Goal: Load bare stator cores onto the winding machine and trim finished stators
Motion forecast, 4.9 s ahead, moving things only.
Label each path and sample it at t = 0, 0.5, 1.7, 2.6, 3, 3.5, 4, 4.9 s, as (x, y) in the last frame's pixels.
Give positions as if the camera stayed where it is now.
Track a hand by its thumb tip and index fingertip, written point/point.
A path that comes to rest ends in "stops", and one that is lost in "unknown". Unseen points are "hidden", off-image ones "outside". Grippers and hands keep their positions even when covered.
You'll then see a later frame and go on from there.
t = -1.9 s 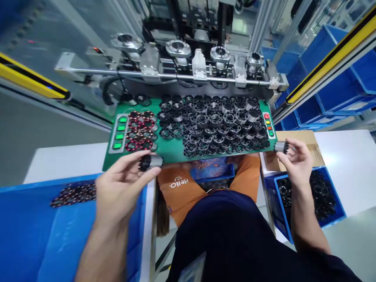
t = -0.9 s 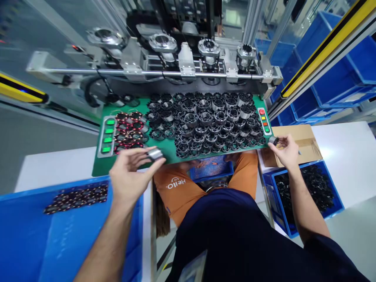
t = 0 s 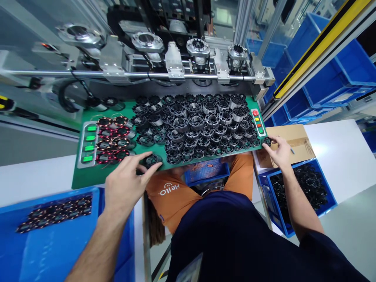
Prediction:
bare stator core with black end caps: (153, 161) (152, 163) (48, 8) (69, 27) (62, 27) (65, 26) (65, 22) (54, 22)
bare stator core with black end caps: (267, 142) (272, 141) (153, 33) (148, 33) (145, 42) (140, 39) (146, 38) (146, 38)
left hand: (160, 164)/(152, 152) (162, 165)/(152, 155) (36, 4)/(38, 15) (88, 47)/(74, 21) (81, 43)/(68, 16) (83, 44)/(74, 18) (83, 44)/(78, 21) (133, 156)/(127, 157)
right hand: (264, 144)/(268, 137) (266, 144)/(270, 137) (144, 42)/(144, 24) (145, 35)/(136, 22) (148, 62)/(133, 26) (134, 51)/(131, 24) (220, 47)/(219, 29) (267, 135)/(265, 128)

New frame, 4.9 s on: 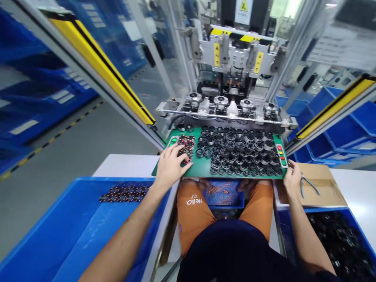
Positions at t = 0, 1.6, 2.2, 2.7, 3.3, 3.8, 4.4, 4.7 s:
stator wound with red wire: (184, 160) (236, 215) (244, 203) (237, 207) (240, 211) (232, 212) (227, 213) (227, 213)
left hand: (193, 162)/(189, 162) (230, 219)/(234, 219) (230, 216)/(231, 218) (231, 206)/(232, 209) (226, 206)/(226, 211) (237, 217)/(234, 199) (233, 213)/(230, 206) (235, 215)/(231, 208)
right hand: (290, 167)/(289, 161) (241, 217)/(238, 203) (247, 206)/(246, 195) (239, 211)/(240, 199) (242, 213)/(240, 198) (233, 216)/(233, 196) (237, 214)/(239, 208) (236, 214)/(236, 214)

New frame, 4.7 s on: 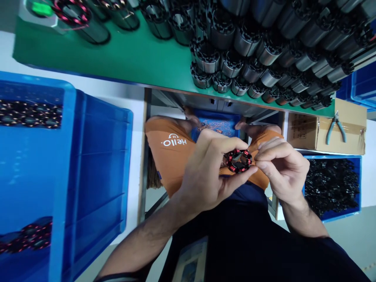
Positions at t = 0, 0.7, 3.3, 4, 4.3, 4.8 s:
stator wound with red wire: (239, 161) (236, 169) (252, 175) (172, 50) stops
stator wound with red wire: (81, 19) (81, 19) (81, 19) (81, 19) (76, 12) (238, 155)
left hand: (255, 165)/(248, 150) (242, 163)/(242, 156) (237, 177)/(255, 185) (176, 61)/(165, 46) (97, 33)/(73, 18) (234, 167)/(237, 159)
right hand: (254, 161)/(256, 162) (241, 162)/(240, 161) (262, 189)/(260, 190) (252, 184)/(246, 179) (255, 187)/(250, 182) (234, 160)/(230, 132)

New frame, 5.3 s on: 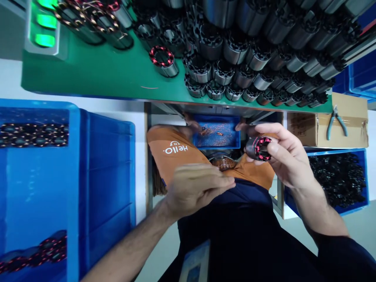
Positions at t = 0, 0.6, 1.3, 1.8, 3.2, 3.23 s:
stator wound with red wire: (260, 149) (252, 161) (253, 162) (245, 173) (241, 176) (241, 175)
left hand: (234, 183)/(233, 187) (235, 158)/(234, 163) (239, 169)/(224, 154) (248, 174)/(251, 163) (244, 170)/(246, 162) (245, 170)/(246, 164)
right hand: (263, 147)/(254, 131) (257, 164)/(248, 141) (254, 170)/(250, 140) (254, 170)/(254, 164) (244, 169)/(245, 168) (245, 172)/(246, 170)

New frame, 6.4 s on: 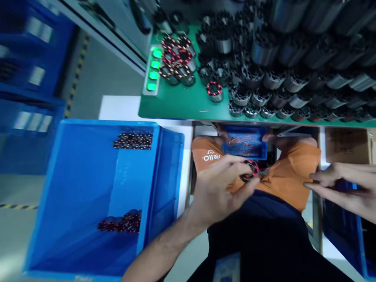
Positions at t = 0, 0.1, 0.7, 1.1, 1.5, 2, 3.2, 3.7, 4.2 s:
stator wound with red wire: (250, 170) (219, 140) (219, 106) stops
stator wound with copper wire: (186, 74) (186, 74) (183, 72) (266, 167) (291, 177) (300, 168) (285, 180) (277, 190) (275, 184)
left hand: (256, 178)/(252, 174) (230, 147)/(225, 145) (194, 80)/(185, 76) (258, 175)/(259, 153) (275, 185)/(286, 183) (260, 174)/(258, 172) (277, 200)/(261, 165) (282, 191)/(283, 182) (288, 189)/(279, 175)
right hand: (313, 193)/(321, 191) (309, 192)/(313, 185) (278, 209)/(278, 210) (305, 185)/(293, 153) (297, 169)/(275, 158) (300, 174)/(298, 152) (284, 190)/(282, 157) (295, 177)/(293, 173) (284, 191)/(286, 188)

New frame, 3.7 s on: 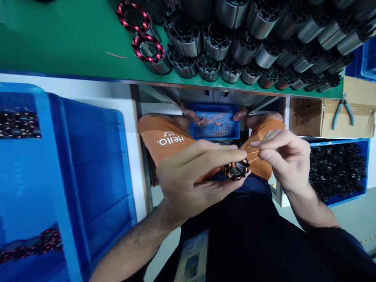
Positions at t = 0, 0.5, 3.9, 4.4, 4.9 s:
stator wound with copper wire: (237, 168) (233, 161) (244, 175) (237, 175) (195, 161)
left hand: (247, 168)/(246, 157) (253, 164)/(242, 150) (244, 173)/(253, 170) (235, 175)/(247, 171) (205, 165)/(204, 160)
right hand: (260, 150)/(259, 147) (249, 166)/(251, 163) (273, 188)/(283, 176) (266, 187)/(278, 178) unknown

